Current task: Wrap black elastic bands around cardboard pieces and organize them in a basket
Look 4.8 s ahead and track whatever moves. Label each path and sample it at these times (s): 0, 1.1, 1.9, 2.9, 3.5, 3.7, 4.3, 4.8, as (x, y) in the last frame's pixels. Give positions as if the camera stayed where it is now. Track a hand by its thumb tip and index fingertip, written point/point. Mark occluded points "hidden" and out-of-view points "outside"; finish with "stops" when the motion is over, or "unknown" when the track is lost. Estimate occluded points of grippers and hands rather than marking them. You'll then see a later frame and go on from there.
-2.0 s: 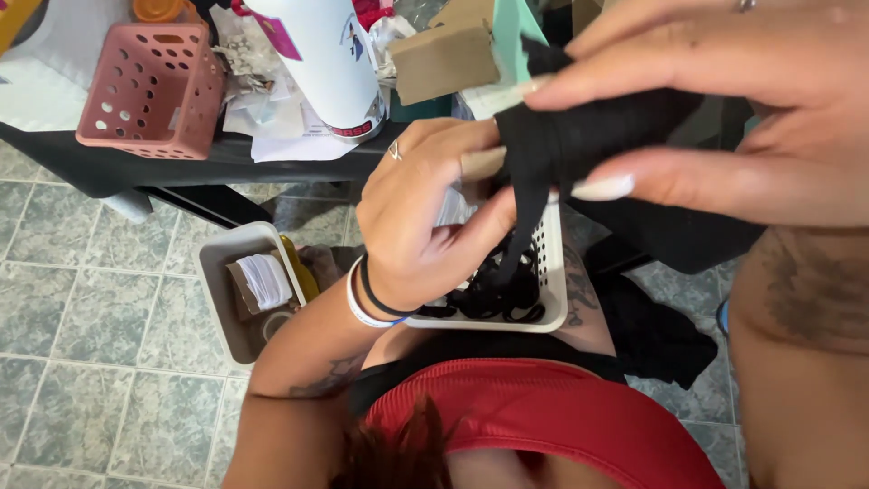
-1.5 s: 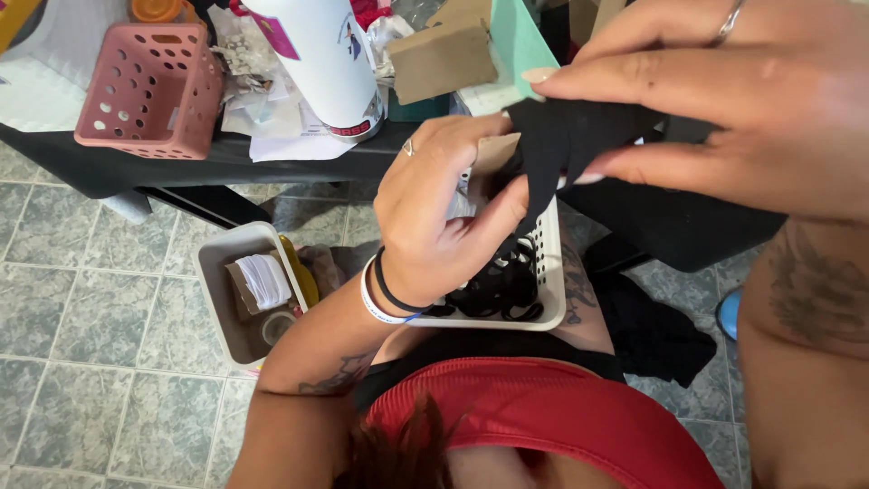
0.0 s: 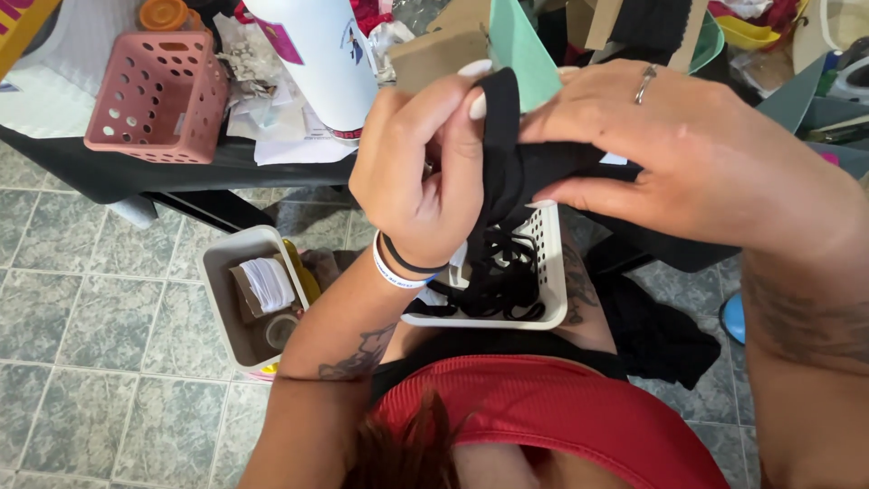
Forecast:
cardboard card wound with black elastic: (536, 160) (522, 170) (520, 158) (519, 143) (556, 144) (554, 123) (499, 82) (553, 193)
left hand: (471, 100)/(470, 80) (437, 67)/(445, 63) (491, 45)/(488, 52) (522, 266)/(533, 254) (495, 186)/(474, 196) (494, 164)/(466, 221) (456, 127)/(434, 190) (471, 209)/(460, 253)
right hand: (555, 199)/(528, 122) (504, 133)/(494, 98) (520, 193)/(510, 126) (526, 150)/(530, 99) (576, 133)/(545, 57) (561, 115)/(643, 65) (543, 228)/(515, 233) (582, 248)/(595, 247)

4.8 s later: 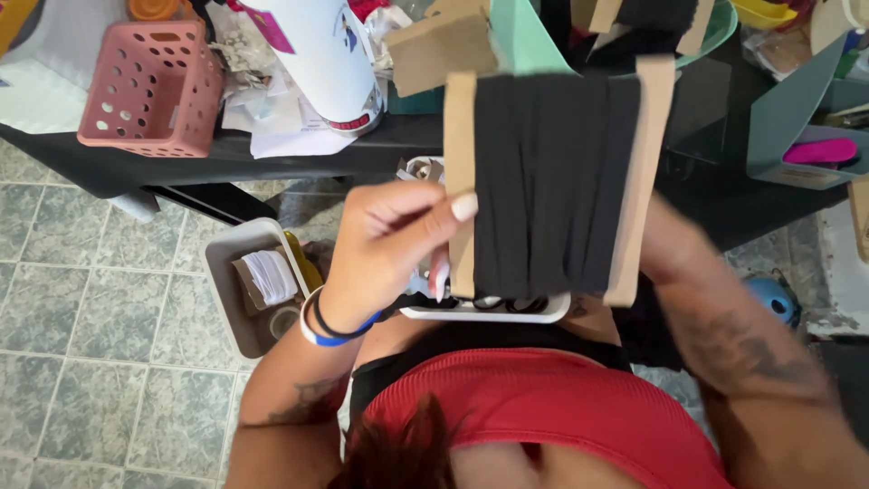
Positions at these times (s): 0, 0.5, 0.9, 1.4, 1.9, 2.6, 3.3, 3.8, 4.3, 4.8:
cardboard card wound with black elastic: (554, 183) (538, 211) (493, 111) (499, 136) (460, 99) (482, 167) (459, 100) (484, 120) (547, 238) (496, 153)
left hand: (465, 204)/(454, 250) (479, 219)/(431, 264) (431, 156)/(412, 208) (429, 196)/(430, 168) (394, 180)/(398, 155) (419, 168)/(420, 161) (406, 161)/(418, 176) (414, 161)/(425, 192) (475, 241)/(431, 288) (442, 166)/(423, 223)
right hand: (586, 237)/(599, 236) (634, 1)/outside (618, 232)/(605, 223) (661, 188)/(618, 131) (607, 315)/(598, 282) (561, 257)/(537, 256) (532, 288)/(523, 305) (528, 253)/(543, 251) (601, 60)/(535, 44) (556, 206)/(541, 170)

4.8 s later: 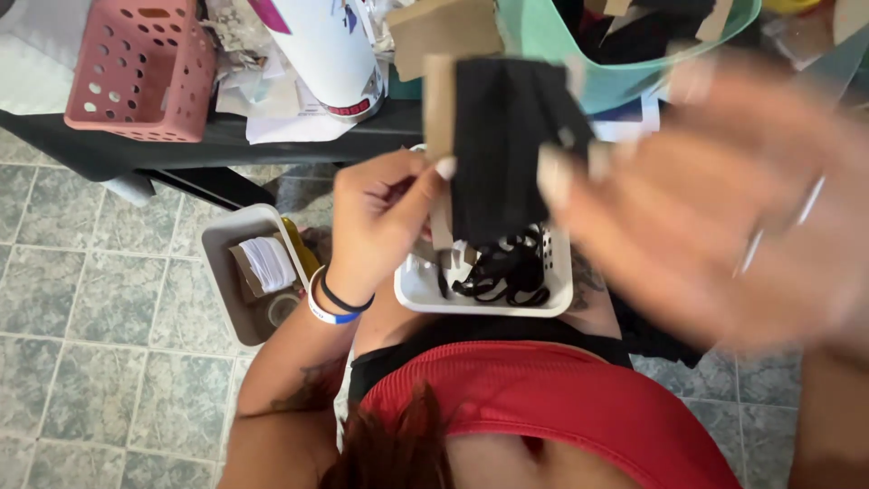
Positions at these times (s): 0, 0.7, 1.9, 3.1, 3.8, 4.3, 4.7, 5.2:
cardboard card wound with black elastic: (509, 149) (434, 63) (474, 70) (530, 196) (476, 82) (489, 83) (494, 85) (505, 96)
left hand: (450, 161)/(428, 220) (383, 130)/(383, 156) (414, 125)/(388, 182) (470, 197)/(432, 238) (402, 118)/(395, 177) (416, 134)/(419, 186) (426, 131)/(398, 200) (431, 136)/(408, 198)
right hand: (575, 210)/(560, 172) (547, 371)/(530, 297) (528, 224)/(521, 221) outside/(705, 3) (520, 298)/(467, 270) (533, 184)/(566, 176) (529, 199)/(547, 203) (506, 235)/(522, 233)

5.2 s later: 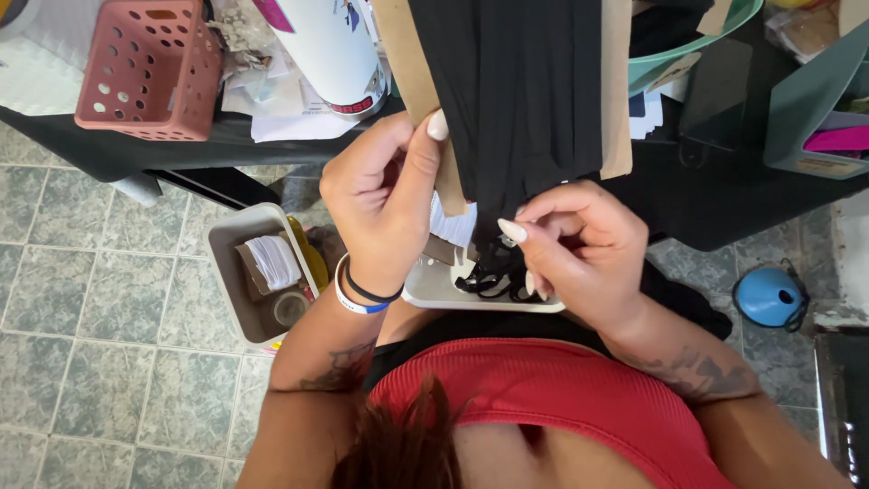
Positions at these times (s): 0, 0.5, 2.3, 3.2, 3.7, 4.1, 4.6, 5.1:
cardboard card wound with black elastic: (509, 82) (488, 63) (529, 169) (514, 138) (513, 134) (536, 127) (545, 131) (544, 134)
left hand: (435, 122)/(413, 185) (432, 114)/(404, 179) (468, 184)/(442, 229) (465, 176)/(438, 216) (463, 171)/(436, 216) (468, 175)/(443, 139) (491, 201)/(494, 151) (511, 203)/(509, 171)
right hand: (511, 223)/(527, 221) (498, 219)/(500, 219) unknown

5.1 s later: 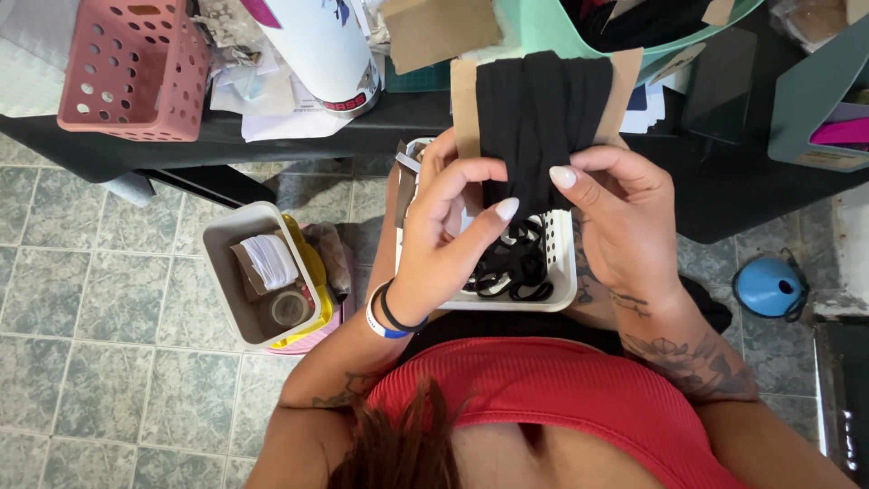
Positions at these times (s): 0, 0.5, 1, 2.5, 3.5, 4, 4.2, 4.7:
cardboard card wound with black elastic: (543, 133) (531, 133) (531, 129) (520, 133) (515, 134) (513, 132) (514, 134) (520, 133)
left hand: (509, 206)/(507, 173) (489, 202)/(503, 182) (495, 189)/(487, 173) (494, 196)/(500, 192) (497, 205)/(501, 201) (504, 203)/(490, 186) (510, 202)/(495, 183) (493, 197)/(478, 194)
right hand: (560, 175)/(572, 164) (554, 182)/(568, 170) (552, 188)/(563, 178) (528, 205)/(541, 191) (526, 205)/(546, 189) (526, 204)/(532, 198) (526, 206)/(527, 199) (532, 197)/(533, 185)

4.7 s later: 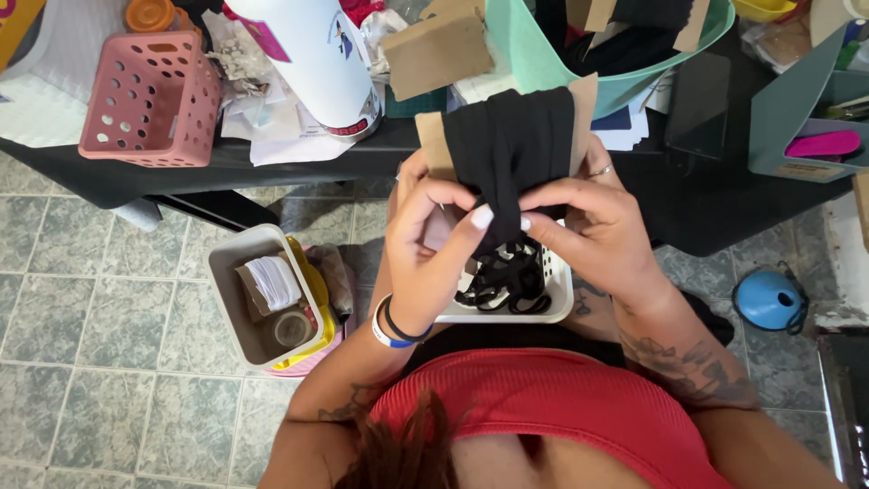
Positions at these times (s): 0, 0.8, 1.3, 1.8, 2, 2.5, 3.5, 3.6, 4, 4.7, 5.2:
cardboard card wound with black elastic: (511, 153) (512, 160) (524, 152) (529, 158) (535, 160) (539, 164) (541, 157) (539, 159) (536, 163) (545, 165) (544, 162)
left hand: (487, 212)/(474, 210) (554, 226)/(525, 207) (498, 198)/(479, 197) (489, 196)/(473, 193) (485, 186)/(470, 197) (461, 175)/(446, 199) (528, 226)/(548, 213) (521, 212)/(535, 208) (515, 193)/(472, 190) (526, 207)/(501, 191) (522, 210)/(497, 206)
right hand: (524, 212)/(525, 201) (525, 206)/(526, 193) (520, 214)/(533, 192) (526, 208)/(536, 192) (529, 205)/(540, 190) (540, 211)/(551, 196) (546, 212)/(564, 196) (540, 211)/(560, 196) (535, 212)/(553, 203) (540, 210)/(552, 204) (534, 208)/(546, 207)

